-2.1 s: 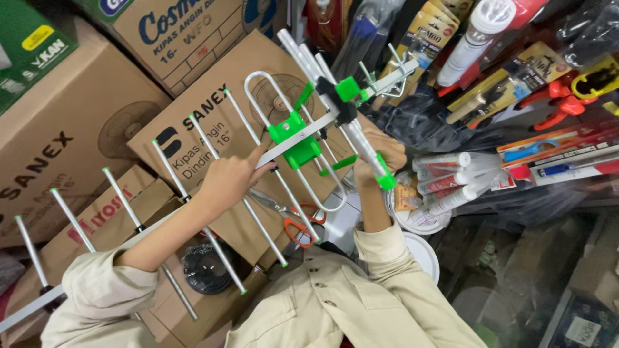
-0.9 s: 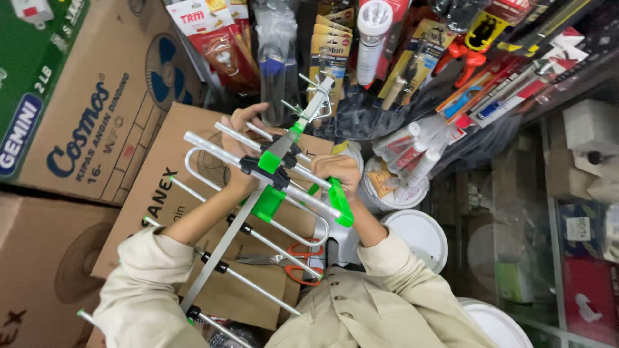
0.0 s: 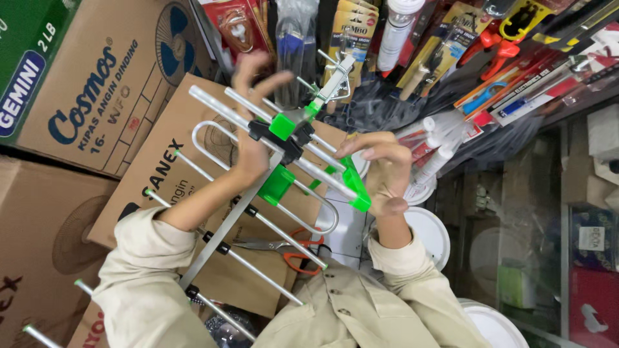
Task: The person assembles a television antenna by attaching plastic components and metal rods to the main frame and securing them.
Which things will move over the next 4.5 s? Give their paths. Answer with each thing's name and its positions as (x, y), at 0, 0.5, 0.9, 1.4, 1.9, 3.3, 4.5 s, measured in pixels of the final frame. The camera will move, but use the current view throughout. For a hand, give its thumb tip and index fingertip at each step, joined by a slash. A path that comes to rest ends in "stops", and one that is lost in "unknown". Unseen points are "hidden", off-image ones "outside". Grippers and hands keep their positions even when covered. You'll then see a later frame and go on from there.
silver TV antenna with green fittings: (266, 174) (266, 193) (265, 194) (266, 191) (267, 188) (267, 193) (273, 187)
left hand: (254, 105)/(268, 70) (325, 166)/(326, 117) (329, 172)/(328, 122) (327, 174)/(326, 118) (318, 158)/(329, 122) (322, 182)/(327, 112) (241, 92)/(266, 71)
right hand: (410, 206)/(365, 153) (404, 222)/(343, 195) (392, 220)/(340, 186) (397, 203)/(346, 160) (418, 225)/(372, 171) (355, 172)/(358, 156) (415, 158)/(349, 130)

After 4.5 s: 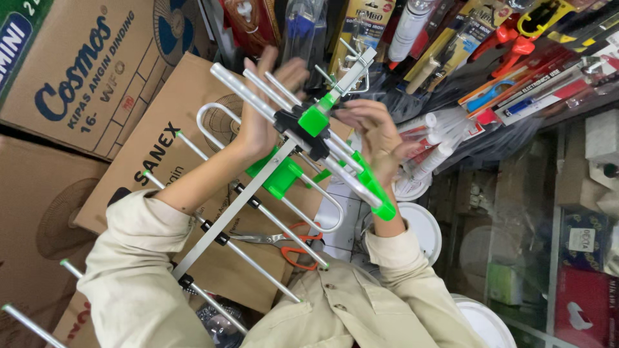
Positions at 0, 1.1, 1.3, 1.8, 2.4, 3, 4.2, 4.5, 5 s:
silver TV antenna with green fittings: (271, 168) (271, 165) (271, 167) (271, 168) (265, 166) (271, 156) (250, 154) (248, 161) (220, 162)
left hand: (245, 66)/(272, 48) (264, 61)/(302, 44) (266, 67)/(299, 53) (299, 13)/(338, 71) (249, 28)/(288, 49) (249, 189)/(237, 173) (207, 193)/(225, 162) (197, 205)/(221, 172) (166, 217)/(192, 177)
right hand: (418, 148)/(353, 116) (395, 150)/(328, 96) (387, 142)/(324, 98) (394, 151)/(322, 101) (358, 152)/(320, 101) (359, 90)/(311, 70) (323, 173)/(346, 165) (330, 188)/(351, 185) (312, 188)/(333, 178)

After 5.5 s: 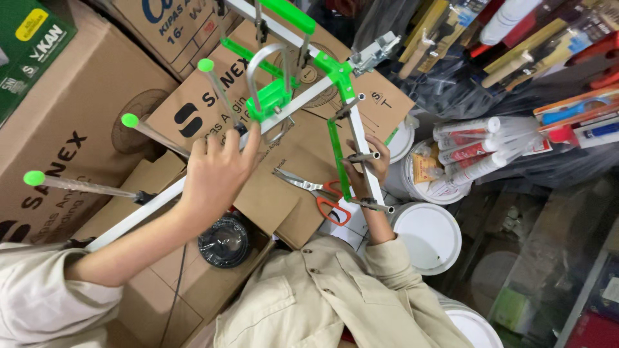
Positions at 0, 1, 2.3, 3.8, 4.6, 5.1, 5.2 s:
silver TV antenna with green fittings: (276, 116) (283, 113) (309, 110) (331, 133) (333, 131) (326, 137) (327, 131)
left hand: (248, 153)/(252, 120) (361, 101)/(359, 108) (321, 154)/(339, 129) (239, 261)/(246, 261) (241, 184)/(236, 165) (252, 180)/(236, 159) (249, 176)/(233, 152)
right hand: (341, 160)/(362, 151) (371, 156)/(375, 138) (369, 178)/(370, 163) (389, 191)/(391, 180) (376, 227)/(389, 227) (222, 205)/(215, 197) (228, 203)/(223, 189)

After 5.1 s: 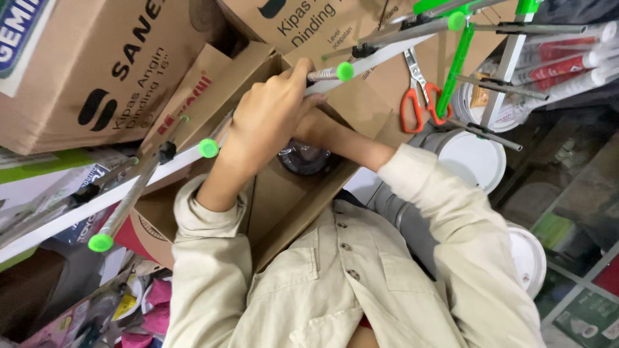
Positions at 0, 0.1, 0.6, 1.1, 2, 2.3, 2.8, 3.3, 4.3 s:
silver TV antenna with green fittings: (416, 39) (419, 28) (409, 7) outside outside outside outside (383, 2) outside
long green plastic end strip: hidden hidden hidden (267, 134) (338, 112) (511, 105) (578, 112) (585, 105) outside
left hand: (322, 100)/(303, 72) (318, 95)/(299, 62) (313, 72)/(288, 42) (309, 75)/(286, 41) (297, 80)/(276, 45) (277, 82)/(253, 60) (268, 105)/(200, 81) (474, 25)/outside outside
right hand: (276, 122)/(267, 113) (281, 119)/(274, 103) (270, 112)/(259, 100) (272, 120)/(266, 102) (376, 129)/(382, 117) (464, 120)/(466, 104) (484, 67)/(486, 53) (470, 86)/(469, 75) (510, 52)/(509, 23)

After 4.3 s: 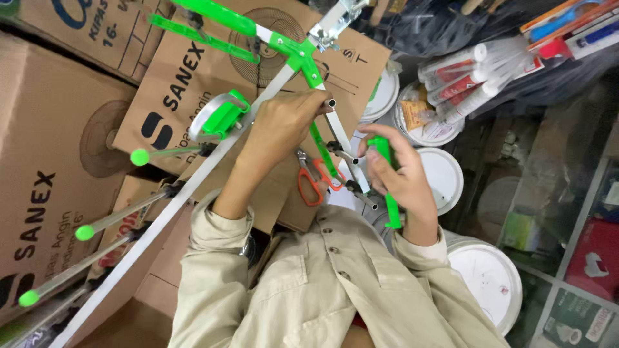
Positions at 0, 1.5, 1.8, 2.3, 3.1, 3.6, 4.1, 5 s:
silver TV antenna with green fittings: (242, 121) (256, 126) (256, 130) (258, 132) (248, 127) (250, 119) (250, 118) (242, 121)
long green plastic end strip: (387, 182) (371, 168) (364, 168) (363, 171) (359, 155) (361, 145) (363, 140) (357, 140)
left hand: (324, 112)/(320, 105) (332, 122)/(326, 117) (328, 123)/(327, 115) (331, 124)/(327, 118) (324, 115)/(324, 108) (326, 106)/(326, 102) (325, 104)/(326, 99) (322, 104)/(319, 98)
right hand: (370, 155)/(364, 130) (348, 119)/(342, 96) (338, 123)/(333, 102) (340, 122)/(338, 101) (380, 216)/(353, 198) (400, 195)/(371, 202) (403, 184)/(372, 198) (386, 204)/(369, 195)

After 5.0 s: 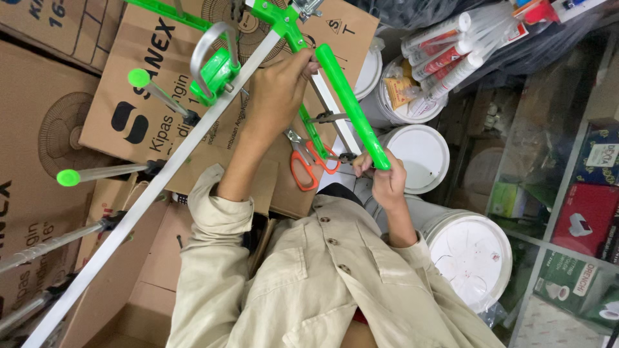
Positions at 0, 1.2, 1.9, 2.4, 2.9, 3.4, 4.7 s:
silver TV antenna with green fittings: (230, 89) (238, 90) (232, 90) (229, 85) (242, 71) (223, 85) (224, 60)
long green plastic end strip: (352, 106) (350, 112) (346, 113) (346, 106) (352, 88) (345, 107) (341, 53)
left hand: (314, 65)/(312, 60) (317, 70)/(316, 64) (312, 71)/(312, 61) (310, 62)/(310, 51) (293, 103)/(314, 107) (273, 95)/(316, 100) (276, 95)/(315, 101)
right hand: (384, 171)/(366, 163) (381, 159)/(351, 132) (377, 164)/(343, 127) (377, 161)/(347, 124) (379, 142)/(345, 112) (373, 164)/(344, 115) (374, 114)/(364, 90)

